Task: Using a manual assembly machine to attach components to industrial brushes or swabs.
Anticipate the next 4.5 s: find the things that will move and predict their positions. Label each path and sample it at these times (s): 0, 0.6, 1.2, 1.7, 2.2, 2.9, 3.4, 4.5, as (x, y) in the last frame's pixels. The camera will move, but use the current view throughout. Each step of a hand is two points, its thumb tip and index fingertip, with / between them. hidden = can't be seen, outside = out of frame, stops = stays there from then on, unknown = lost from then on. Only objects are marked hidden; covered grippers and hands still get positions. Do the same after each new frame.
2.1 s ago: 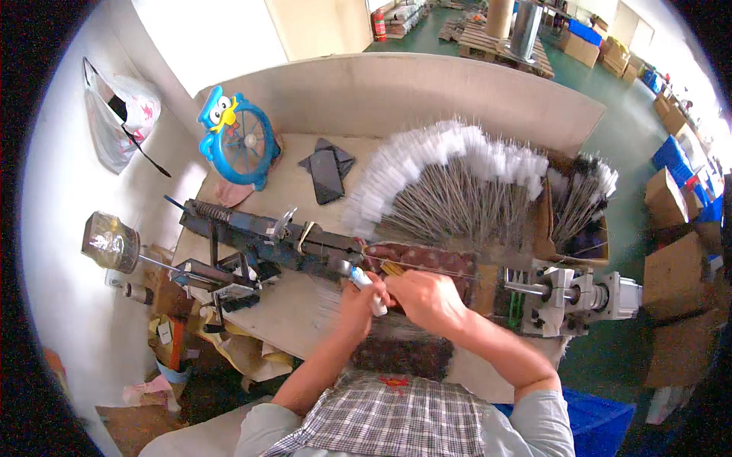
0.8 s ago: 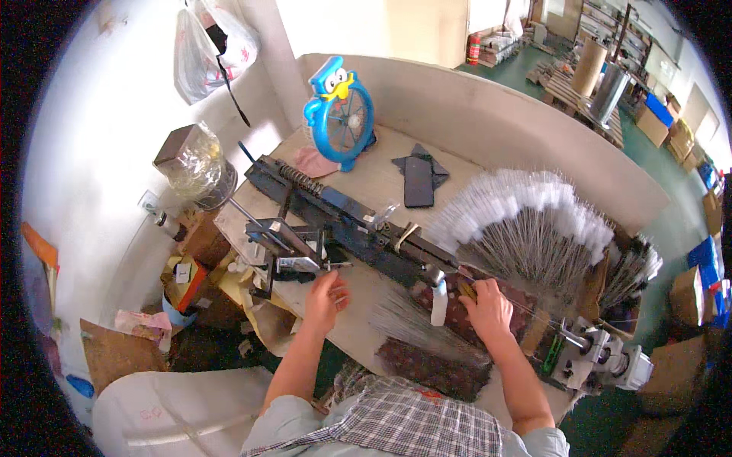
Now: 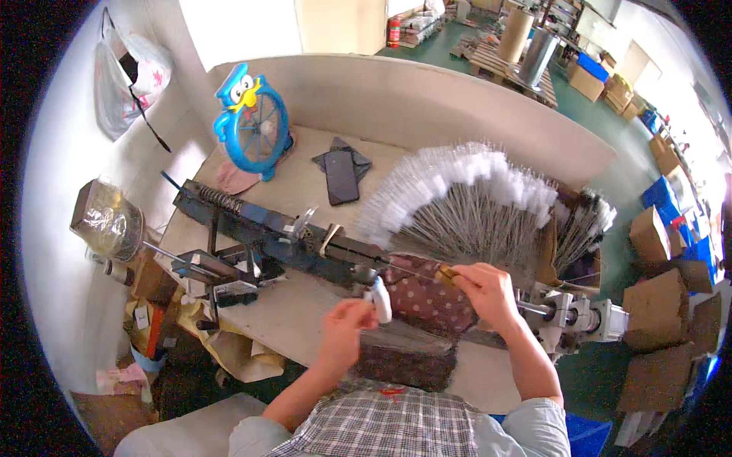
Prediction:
small yellow hand tool: (447, 274) (441, 287) (414, 277) hidden hidden hidden hidden hidden
white bristle tuft: (369, 297) (412, 271) (401, 271) (403, 267) (400, 269) (406, 272) (405, 271) (411, 270)
left hand: (363, 304)/(369, 307) (413, 281)/(417, 284) (387, 267)/(410, 277) (400, 274)/(400, 272) (397, 277)/(399, 276) (392, 272)/(404, 273) (387, 274)/(396, 275) (407, 273)/(407, 266)
right hand: (457, 281)/(457, 269) (459, 289)/(456, 280) (418, 274)/(417, 265) (414, 282)/(415, 268) (408, 286)/(405, 268) (415, 285)/(418, 268) (406, 281)/(407, 260) (427, 287)/(435, 267)

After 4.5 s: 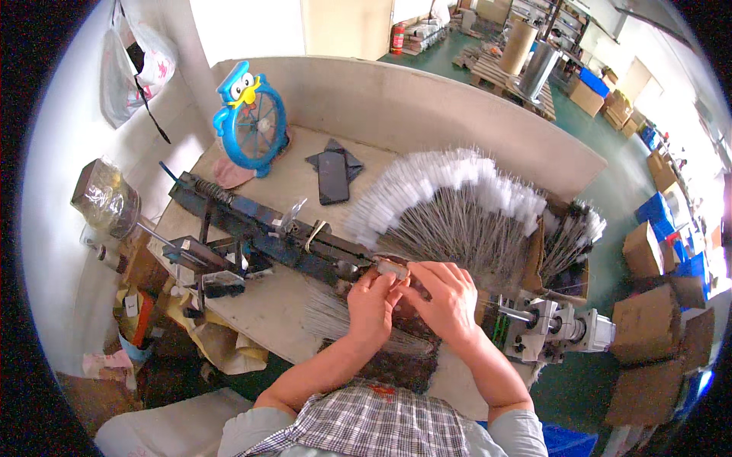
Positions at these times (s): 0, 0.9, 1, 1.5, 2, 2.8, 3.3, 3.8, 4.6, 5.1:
white clamp lever handle: (380, 296) (380, 296) (380, 296) (380, 296) (387, 301) (314, 275) (314, 275) (314, 275) (368, 299) (361, 297)
thin wire brush stem: (442, 290) (442, 290) (442, 290) (442, 290) (442, 290) (427, 287) (406, 266) hidden hidden hidden
thin wire brush stem: hidden hidden hidden (403, 329) (416, 336) (485, 215) (475, 293) (387, 271) (426, 284) (426, 284)
left hand: (390, 274)/(390, 267) (333, 304)/(336, 293) (275, 300)/(280, 297) (187, 297)/(199, 301) (401, 302)/(401, 310) (475, 299)/(475, 287) (440, 284)/(442, 281) (376, 311)/(375, 313) (376, 297)/(373, 295) (299, 283)/(300, 283)
right hand: (408, 288)/(416, 269) (414, 334)/(413, 329) (416, 343)/(419, 340) (443, 341)/(441, 336) (439, 350)/(433, 340) (503, 280)/(501, 273) (483, 303)/(483, 301) (390, 278)/(396, 276) (415, 299)/(413, 293) (394, 303)/(395, 288)

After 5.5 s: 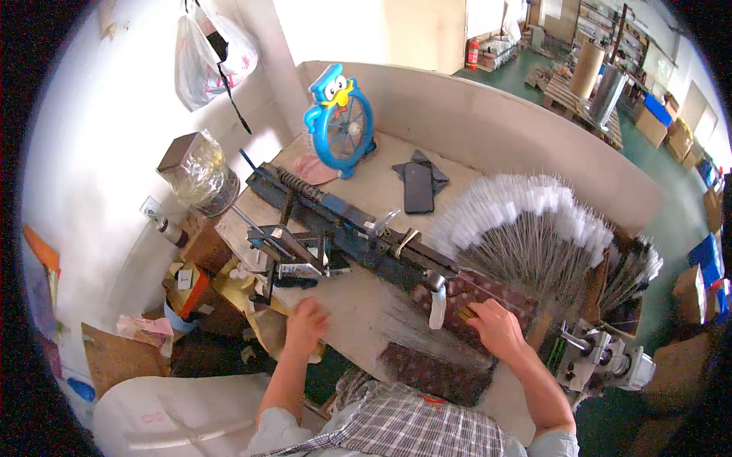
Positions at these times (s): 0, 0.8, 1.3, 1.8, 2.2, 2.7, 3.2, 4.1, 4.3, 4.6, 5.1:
small yellow hand tool: (467, 313) (473, 330) (511, 299) (514, 312) (478, 284) hidden hidden hidden hidden hidden hidden
white bristle tuft: hidden (342, 270) (437, 305) (506, 296) (474, 282) (472, 282) (476, 281) stops
left hand: (313, 300)/(315, 302) (340, 271)/(348, 278) (427, 307)/(431, 311) (492, 303)/(495, 306) (463, 287)/(466, 292) (450, 277)/(468, 288) (456, 288)/(458, 292) (464, 291)/(465, 287) (468, 290)/(464, 291) (462, 290)/(462, 290) (460, 287)/(463, 290)
right hand: (469, 322)/(471, 308) (482, 335)/(482, 323) (517, 309)/(522, 299) (518, 320)/(520, 310) (480, 284)/(482, 277) (478, 289)/(483, 278) (471, 299)/(474, 284) (479, 303)/(484, 287) (479, 302)/(484, 287) (479, 302)/(484, 288) (478, 299)/(487, 281)

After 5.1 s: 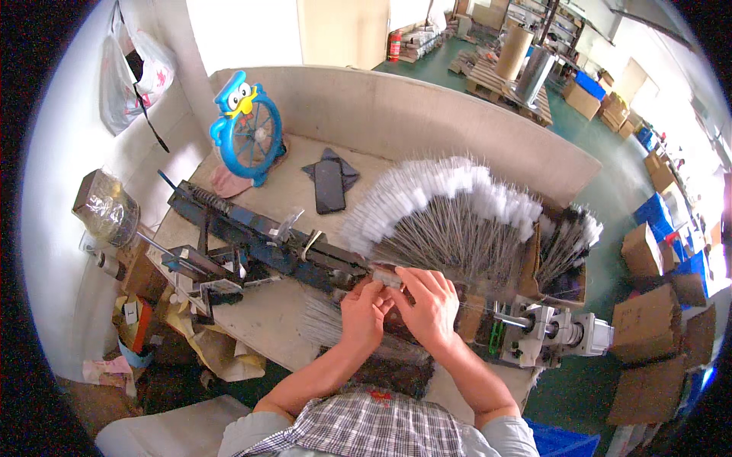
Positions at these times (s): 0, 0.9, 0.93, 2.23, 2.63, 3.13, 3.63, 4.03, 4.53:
white clamp lever handle: (361, 305) (361, 305) (361, 305) (361, 305) (378, 312) (321, 285) stops
thin wire brush stem: (429, 290) (429, 290) (429, 290) (429, 290) (429, 290) (429, 290) (430, 265) hidden hidden
thin wire brush stem: hidden hidden hidden (398, 333) (408, 337) (510, 249) (447, 255) (475, 256) (418, 277)
white bristle tuft: (387, 278) (384, 281) (384, 282) (400, 282) (400, 282) (400, 282) (378, 257) hidden hidden
left hand: (376, 282)/(379, 284) (348, 277)/(377, 275) (343, 277)/(376, 275) (208, 310)/(218, 308) (390, 311)/(391, 314) (392, 343)/(399, 359) (413, 274)/(415, 271) (388, 329)/(386, 320) (421, 307)/(426, 306)
right hand: (395, 292)/(401, 272) (409, 300)/(412, 292) (409, 302)/(411, 295) (439, 344)/(438, 341) (438, 353)/(434, 342) (529, 296)/(526, 287) (480, 313)/(481, 307) (485, 293)/(485, 289) (482, 295)/(482, 288)

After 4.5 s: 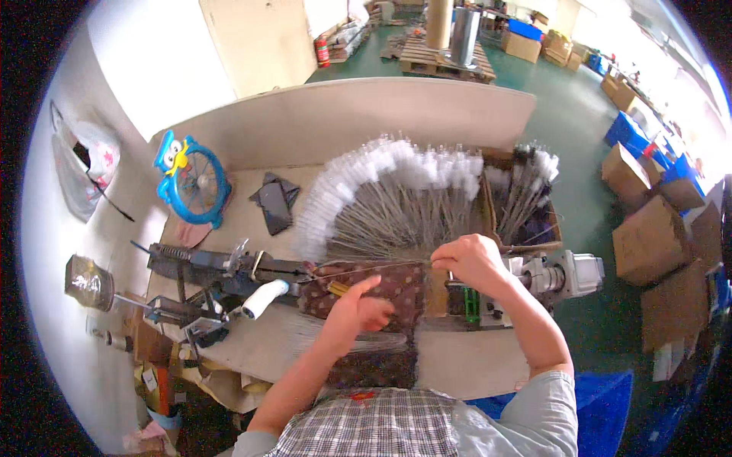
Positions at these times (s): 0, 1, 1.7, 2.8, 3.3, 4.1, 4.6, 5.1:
white clamp lever handle: (264, 298) (264, 298) (266, 299) (313, 301) (314, 307) (314, 307) hidden hidden
small yellow hand tool: (339, 289) (339, 289) (339, 289) (339, 289) (345, 309) (374, 278) (342, 271) (332, 279)
thin wire brush stem: (375, 266) (365, 278) (395, 287) (385, 280) (385, 280) (385, 280) hidden hidden
white bristle tuft: hidden hidden hidden hidden (234, 316) (359, 279) (331, 275) (329, 278)
left hand: (376, 294)/(385, 292) (374, 263)/(400, 282) (262, 288)/(289, 293) (337, 309)/(330, 313) (231, 318)/(241, 320) (356, 286)/(363, 288) (328, 282)/(336, 283) (323, 278)/(343, 285)
right hand: (436, 266)/(435, 259) (425, 285)/(421, 281) (320, 285)/(322, 283) (351, 288)/(346, 282) (359, 309)/(354, 297) (393, 281)/(391, 270) (363, 271)/(361, 262) (341, 280)/(345, 274)

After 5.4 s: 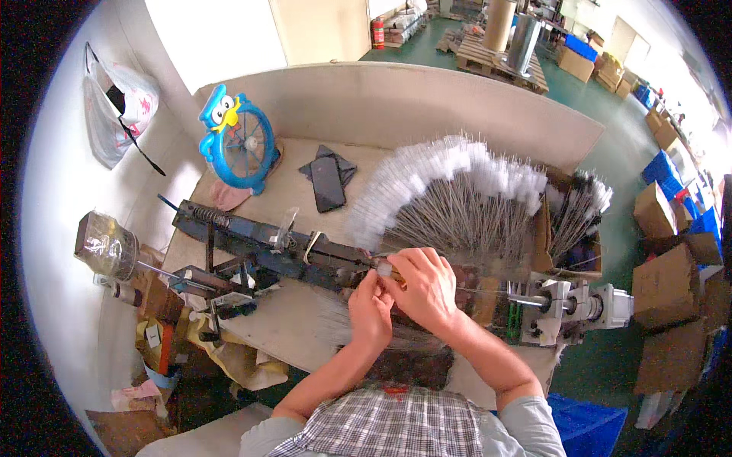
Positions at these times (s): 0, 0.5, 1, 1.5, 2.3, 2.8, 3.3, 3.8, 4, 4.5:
white bristle tuft: (384, 268) (391, 269) (387, 273) (385, 269) (386, 270) (391, 271) (397, 274) stops
left hand: (364, 272)/(381, 271) (386, 276)/(387, 274) (384, 278)/(388, 276) (390, 275)/(391, 274) (380, 277)/(387, 277) (390, 275)/(390, 275) (350, 274)/(390, 269) (300, 313)/(307, 309) (206, 319)/(213, 317) (319, 319)/(325, 313)
right hand: (390, 278)/(394, 262) (411, 285)/(410, 271) (403, 287)/(401, 270) (405, 286)/(401, 269) (398, 284)/(397, 268) (407, 285)/(409, 264) (423, 294)/(423, 284) (442, 343)/(442, 339) (444, 335)/(445, 332) (461, 344)/(454, 336)

